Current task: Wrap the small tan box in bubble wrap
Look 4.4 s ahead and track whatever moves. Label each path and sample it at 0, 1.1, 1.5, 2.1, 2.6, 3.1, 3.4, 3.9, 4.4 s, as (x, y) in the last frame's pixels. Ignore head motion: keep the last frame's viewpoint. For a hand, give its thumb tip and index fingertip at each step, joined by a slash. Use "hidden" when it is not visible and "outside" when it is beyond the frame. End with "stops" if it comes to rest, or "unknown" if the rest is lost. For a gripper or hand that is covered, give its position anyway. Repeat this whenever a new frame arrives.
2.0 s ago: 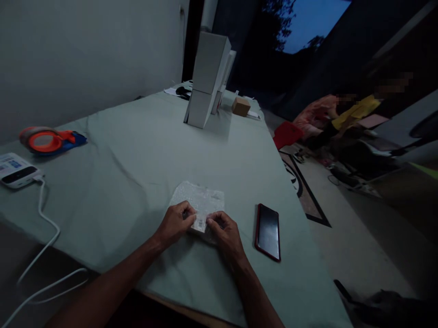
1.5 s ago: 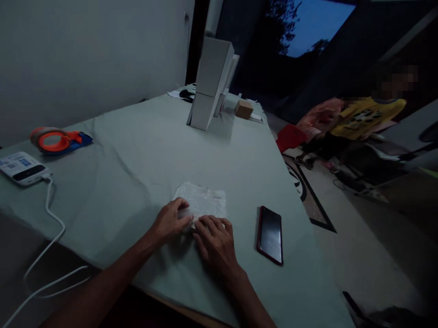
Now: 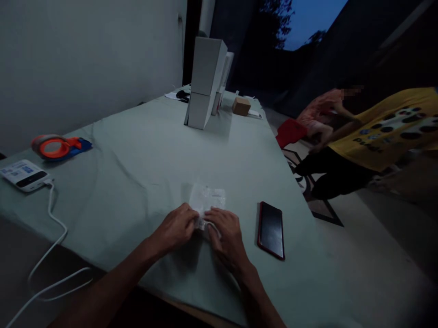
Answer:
clear bubble wrap sheet: (207, 201) (201, 198) (203, 199) (202, 205) (201, 204) (202, 204) (202, 221) stops
left hand: (191, 220)/(199, 223) (200, 223)/(203, 220) (196, 222)/(201, 203) (197, 223)/(204, 199) (197, 223)/(204, 216) (196, 223)/(203, 215) (195, 221)/(191, 194) (191, 224)/(198, 213) (195, 221)/(195, 196)
right hand: (212, 224)/(205, 218) (207, 218)/(213, 200) (204, 230)/(203, 204) (209, 224)/(212, 202) (212, 216)/(214, 200) (204, 198)/(206, 194) (207, 218)/(202, 216) (209, 228)/(199, 217) (206, 213)/(204, 209)

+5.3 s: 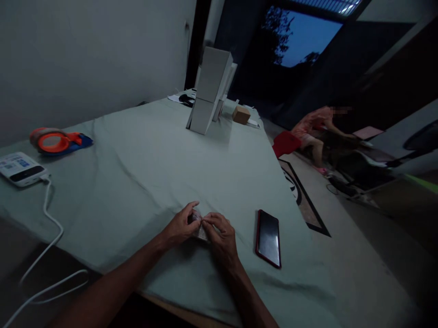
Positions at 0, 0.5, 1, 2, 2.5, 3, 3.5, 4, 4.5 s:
clear bubble wrap sheet: (199, 223) (199, 223) (201, 224) (202, 225) (201, 224) (202, 224) (200, 220) (198, 221) (203, 209)
small tan box: (201, 231) (201, 228) (202, 228) (202, 228) (202, 227) (202, 227) (200, 223) (199, 227) (194, 224)
right hand: (205, 221)/(200, 220) (204, 234)/(201, 222) (202, 233)/(201, 225) (209, 222)/(207, 213) (205, 225)/(199, 221) (209, 229)/(211, 211) (202, 231)/(205, 206) (205, 213)/(201, 213) (217, 184)/(214, 190)

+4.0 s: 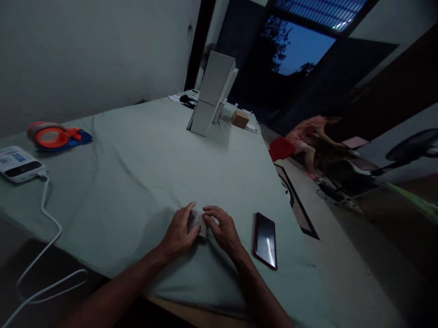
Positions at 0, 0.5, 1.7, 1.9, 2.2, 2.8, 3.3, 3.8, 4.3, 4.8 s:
clear bubble wrap sheet: (199, 222) (204, 210) (199, 220) (199, 217) (208, 219) (198, 214) (202, 211) (199, 225) (201, 223) (198, 221)
small tan box: (201, 229) (197, 225) (200, 224) (200, 224) (200, 224) (200, 224) (200, 224) (200, 224) (200, 224) (233, 216)
left hand: (196, 225)/(196, 203) (196, 226)/(196, 199) (180, 208)/(178, 211) (177, 208)/(177, 198) (198, 208)/(201, 201) (185, 193)/(188, 192) (188, 199)/(194, 195) (184, 237)/(190, 232) (190, 248)/(197, 212) (194, 260)/(198, 217)
right hand: (207, 215)/(202, 214) (219, 187)/(216, 192) (216, 217)/(214, 209) (219, 219)/(215, 208) (219, 221)/(213, 208) (219, 214)/(215, 205) (220, 218)/(214, 207) (217, 258)/(214, 242) (213, 234)/(212, 229) (235, 222)/(234, 208)

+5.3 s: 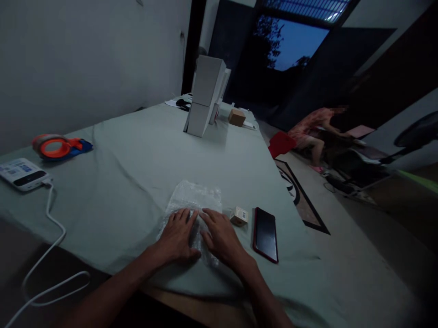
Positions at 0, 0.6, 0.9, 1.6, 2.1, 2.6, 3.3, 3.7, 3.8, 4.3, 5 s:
small tan box: (239, 217) (239, 217) (238, 218) (200, 215) (199, 217) (199, 217) (198, 223) (198, 225) (198, 225) (199, 226) hidden
left hand: (197, 253)/(196, 212) (205, 264)/(208, 243) (207, 271)/(207, 244) (187, 254)/(193, 243) (180, 244)/(187, 245) (187, 221)/(193, 214) (192, 216)/(195, 217) (194, 217)/(195, 219) (194, 216)/(195, 219) (194, 216)/(195, 219) (179, 211)/(172, 198)
right hand: (209, 230)/(202, 215) (220, 225)/(214, 212) (240, 219)/(240, 208) (204, 223)/(200, 206) (203, 233)/(202, 207) (211, 216)/(208, 217) (206, 225)/(210, 229) (206, 227)/(211, 230) (206, 227)/(211, 230) (204, 225)/(203, 220) (196, 227)/(193, 222)

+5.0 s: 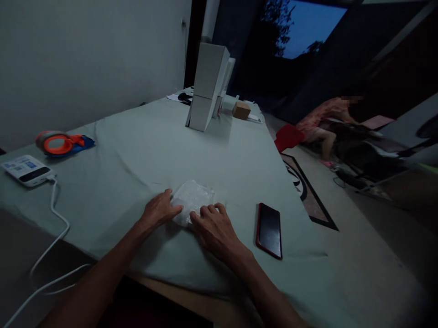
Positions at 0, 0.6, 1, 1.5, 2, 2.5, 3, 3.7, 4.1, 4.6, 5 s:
clear bubble wrap sheet: (195, 200) (197, 197) (203, 202) (206, 213) (202, 206) (202, 204) (201, 202) (199, 202) (201, 207) (202, 200) (201, 202)
left hand: (180, 206)/(173, 193) (185, 207)/(182, 208) (191, 219)/(196, 222) (195, 225)/(203, 222) (201, 228)/(203, 219) (201, 227)/(203, 221) (200, 227)/(203, 222) (199, 223)/(203, 207) (198, 224)/(203, 205) (201, 227)/(210, 221) (201, 226)/(209, 223)
right hand: (196, 222)/(194, 217) (199, 222)/(194, 219) (205, 234)/(199, 227) (219, 226)/(227, 211) (213, 219)/(219, 201) (210, 216)/(216, 205) (208, 217)/(210, 206) (206, 234)/(205, 207) (217, 215)/(215, 204) (209, 210)/(202, 206) (209, 197)/(211, 194)

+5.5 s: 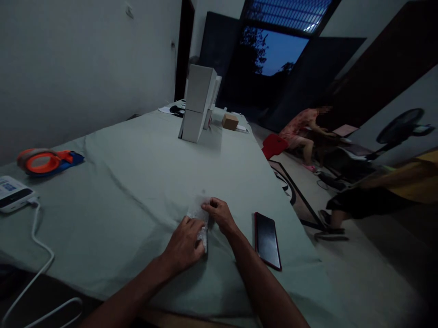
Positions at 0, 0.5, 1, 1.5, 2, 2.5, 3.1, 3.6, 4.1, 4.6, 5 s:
clear bubble wrap sheet: (200, 212) (202, 228) (197, 246) (199, 228) (200, 224) (200, 228) (197, 226) (197, 227) (200, 228) (200, 232) (198, 231)
left hand: (198, 240)/(207, 232) (196, 239)/(201, 237) (193, 240)/(197, 232) (189, 242)/(197, 216) (198, 229)/(194, 204) (199, 229)/(196, 206) (197, 226)/(196, 208) (193, 226)/(193, 208) (192, 228)/(201, 226) (192, 227)/(201, 225) (184, 222)/(192, 217)
right hand: (203, 204)/(207, 208) (207, 229)/(204, 229) (209, 253)/(201, 242) (206, 229)/(203, 223) (206, 223)/(205, 210) (206, 218)/(204, 212) (202, 229)/(198, 223) (202, 235)/(198, 226) (202, 235)/(197, 229) (205, 237)/(203, 232) (216, 232)/(213, 225)

